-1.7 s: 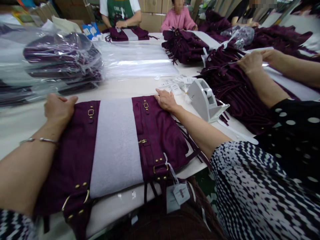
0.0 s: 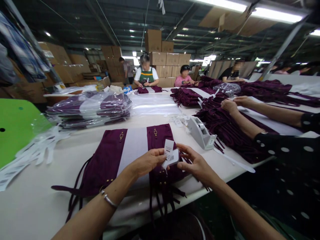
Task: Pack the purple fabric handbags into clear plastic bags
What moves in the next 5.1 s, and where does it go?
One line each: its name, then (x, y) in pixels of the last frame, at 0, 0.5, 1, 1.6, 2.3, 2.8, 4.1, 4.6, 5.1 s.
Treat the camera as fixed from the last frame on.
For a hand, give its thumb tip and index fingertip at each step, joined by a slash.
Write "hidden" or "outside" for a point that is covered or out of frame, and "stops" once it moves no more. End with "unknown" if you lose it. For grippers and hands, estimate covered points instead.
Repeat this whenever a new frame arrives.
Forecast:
purple handbag with white paper band: (135, 157) (135, 157) (135, 157) (135, 157) (135, 157) (135, 157) (135, 157) (139, 159) (142, 153)
white hang tags: (170, 154) (163, 145) (161, 152) (149, 156) (146, 151) stops
left hand: (170, 156)/(173, 157) (159, 142)/(160, 146) (137, 136)/(137, 130) (127, 138)/(124, 130) (126, 139)/(124, 131) (126, 139)/(124, 131) (123, 140)/(123, 136) (131, 148)/(134, 139) (127, 146)/(129, 145)
right hand: (178, 163)/(176, 147) (162, 146)/(164, 147) (164, 154)/(163, 144) (161, 153)/(156, 155) (160, 179)/(156, 181) (159, 175)/(162, 177) (144, 142)/(149, 135) (135, 145)/(134, 146) (149, 137)/(148, 137)

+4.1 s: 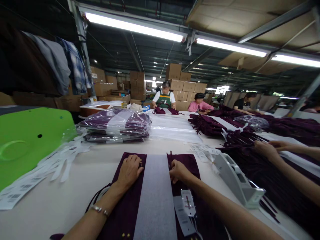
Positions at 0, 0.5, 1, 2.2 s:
purple handbag with white paper band: (156, 199) (157, 197) (157, 182) (157, 182)
left hand: (142, 167)/(142, 161) (152, 183)/(155, 170) (146, 177)/(147, 175) (138, 154)/(140, 149)
right hand: (164, 175)/(170, 167) (158, 181)/(156, 181) (173, 172)/(171, 170) (177, 147)/(178, 144)

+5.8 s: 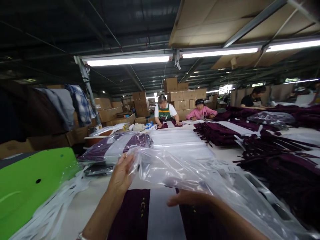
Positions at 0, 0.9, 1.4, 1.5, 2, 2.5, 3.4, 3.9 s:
clear plastic bag: (193, 177) (169, 193) (177, 199) (179, 201) (190, 190) (189, 193) (191, 185) (192, 191)
left hand: (135, 156)/(133, 152) (133, 214)/(141, 216) unknown
right hand: (173, 195)/(171, 183) (199, 140)/(189, 144) (208, 163)/(205, 157) (196, 174)/(190, 168) (186, 209)/(187, 201) (203, 180)/(206, 181) (232, 212)/(241, 223) (228, 207)/(216, 202)

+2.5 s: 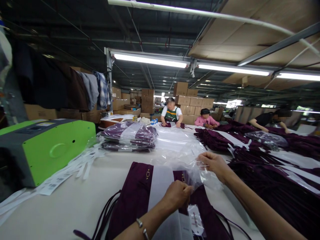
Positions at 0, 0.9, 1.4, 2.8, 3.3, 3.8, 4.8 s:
clear plastic bag: (185, 165) (187, 163) (186, 167) (188, 166) (183, 97) (169, 132) (166, 143)
left hand: (192, 185)/(188, 200) (180, 173)/(179, 171) (196, 176)/(192, 173) (148, 158)/(145, 159) (123, 90)/(132, 92) (128, 140)/(129, 142) (136, 162)/(135, 167)
right hand: (196, 158)/(198, 161) (210, 178)/(214, 185) (209, 178)/(202, 175) (267, 196)/(264, 197) (268, 116)/(263, 116) (200, 152)/(203, 153) (190, 168)/(192, 172)

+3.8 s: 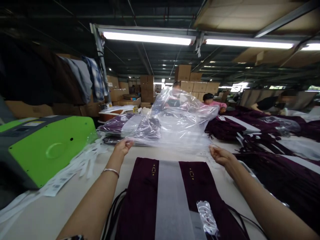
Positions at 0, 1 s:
clear plastic bag: (175, 123) (171, 135)
left hand: (130, 134)/(131, 136) (141, 156)/(140, 160)
right hand: (210, 144)/(213, 145) (197, 159)/(199, 163)

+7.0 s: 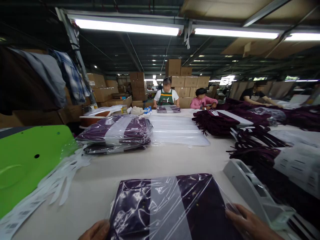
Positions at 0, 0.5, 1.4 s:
purple handbag with white paper band: hidden (172, 205) (174, 167)
clear plastic bag: hidden (172, 201) (174, 168)

